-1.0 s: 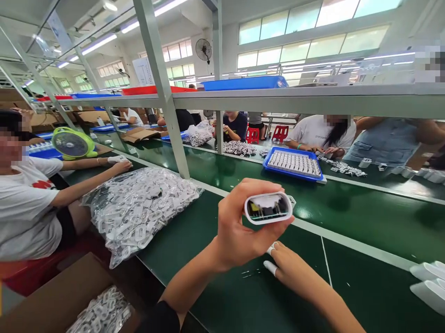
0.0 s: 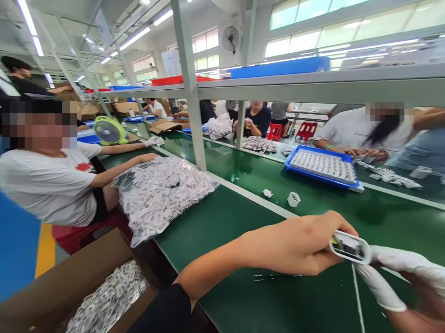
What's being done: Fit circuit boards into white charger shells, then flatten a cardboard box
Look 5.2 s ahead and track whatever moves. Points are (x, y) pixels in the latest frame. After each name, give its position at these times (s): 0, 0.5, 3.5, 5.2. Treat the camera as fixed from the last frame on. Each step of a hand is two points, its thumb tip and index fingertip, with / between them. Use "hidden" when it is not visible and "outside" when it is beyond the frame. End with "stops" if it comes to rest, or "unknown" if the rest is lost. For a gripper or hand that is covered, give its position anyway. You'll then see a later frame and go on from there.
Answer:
white charger shell with circuit board: (350, 247) (346, 270) (267, 185) (267, 185)
small green circuit board: (267, 193) (267, 193) (236, 191) outside
left hand: (335, 252)/(350, 249) (348, 287)/(385, 267) (205, 214)/(207, 216) (217, 253)/(211, 233)

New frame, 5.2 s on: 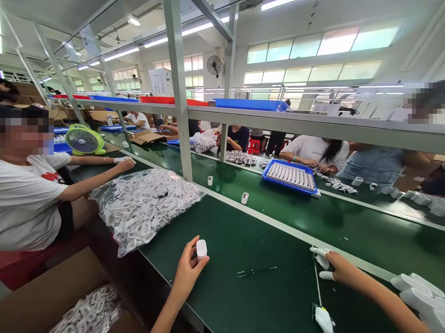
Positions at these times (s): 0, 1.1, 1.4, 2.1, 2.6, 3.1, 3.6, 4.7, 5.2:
white charger shell: (202, 248) (322, 255) (323, 255) (318, 253) (327, 241) (316, 241) (315, 247) (315, 248) (311, 248)
small green circuit board: hidden (358, 274) (351, 271) (337, 265) (326, 244) (315, 241) (315, 248) (315, 249) (312, 250)
left hand: (207, 255)/(200, 239) (316, 264)/(337, 233) (315, 262)/(341, 233) (313, 260)/(338, 231) (320, 246)/(338, 225) (324, 249)/(321, 222) (318, 243)/(317, 227) (316, 251)/(314, 227) (308, 250)/(308, 223)
right hand: (321, 268)/(320, 265) (345, 292)/(364, 267) unknown

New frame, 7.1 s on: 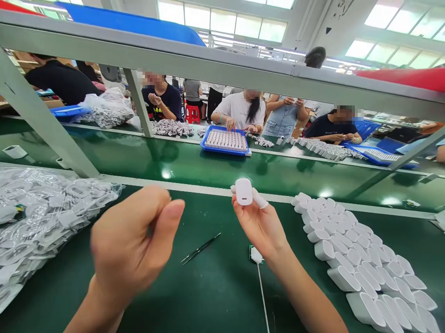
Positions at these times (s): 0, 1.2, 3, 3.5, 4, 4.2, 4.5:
white charger shell: (243, 191) (234, 219) (220, 179) stops
left hand: (178, 195)/(168, 217) (229, 227)/(242, 198) unknown
right hand: (250, 187)/(244, 185) (231, 237)/(236, 211) unknown

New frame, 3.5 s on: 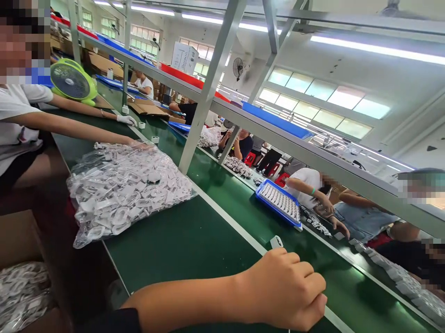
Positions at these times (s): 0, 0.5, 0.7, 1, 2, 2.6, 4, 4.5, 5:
white charger shell: hidden hidden hidden outside (300, 273) (301, 274) (315, 311) (320, 302) (326, 290)
left hand: (321, 298)/(303, 290) (295, 260)/(285, 265) (269, 262)/(259, 252) (263, 257)/(253, 247) (292, 278)/(312, 276) (293, 277)/(316, 275) outside/(312, 298) unknown

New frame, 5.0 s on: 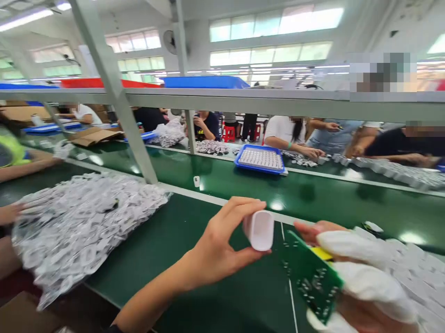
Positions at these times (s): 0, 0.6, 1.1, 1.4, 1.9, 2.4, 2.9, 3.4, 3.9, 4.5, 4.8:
small green circuit board: (313, 276) (286, 272) (284, 263) (279, 248) (272, 240) (265, 237) (278, 248) (271, 235) (272, 241) (261, 254) (262, 257)
white charger shell: (259, 229) (259, 249) (254, 244) (258, 238) (269, 238) (258, 235) (269, 246) (264, 234) (267, 239) (251, 254) (251, 256)
left hand: (270, 247)/(270, 205) (258, 254)/(273, 221) (256, 250)/(272, 218) (270, 253)/(275, 214) (274, 243)/(281, 217) (258, 227)/(272, 214) (262, 236)/(287, 217) (258, 228)/(280, 206) (259, 231)/(273, 219) (268, 294)/(263, 222) (269, 286)/(262, 227)
right hand: (307, 289)/(327, 284) (270, 292)/(288, 273) (267, 284)/(281, 270) (262, 263)/(269, 244) (257, 244)/(257, 210) (273, 235)/(261, 226) (283, 236)/(271, 244) (277, 232)/(264, 234) (269, 229)/(262, 236) (268, 265)/(267, 279) (269, 270)/(266, 287)

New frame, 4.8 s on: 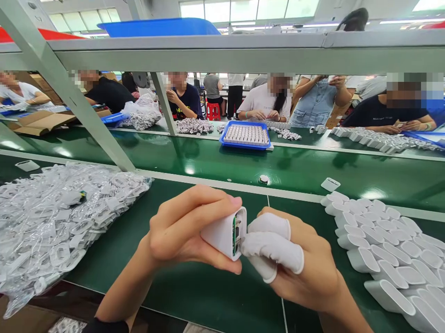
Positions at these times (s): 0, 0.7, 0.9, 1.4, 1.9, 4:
small green circuit board: (238, 233) (234, 226) (232, 223) (236, 228) (245, 226) hidden
white charger shell: (228, 233) (226, 225) (223, 222) (222, 226) (231, 225) (228, 172)
left hand: (247, 260)/(236, 202) (243, 243)/(233, 197) (244, 244)/(233, 193) (248, 246)/(239, 192) (245, 241)/(244, 201) unknown
right hand: (248, 243)/(244, 261) (245, 241)/(245, 255) (253, 236)/(247, 232) (271, 225)/(266, 222) (253, 225)/(248, 233) unknown

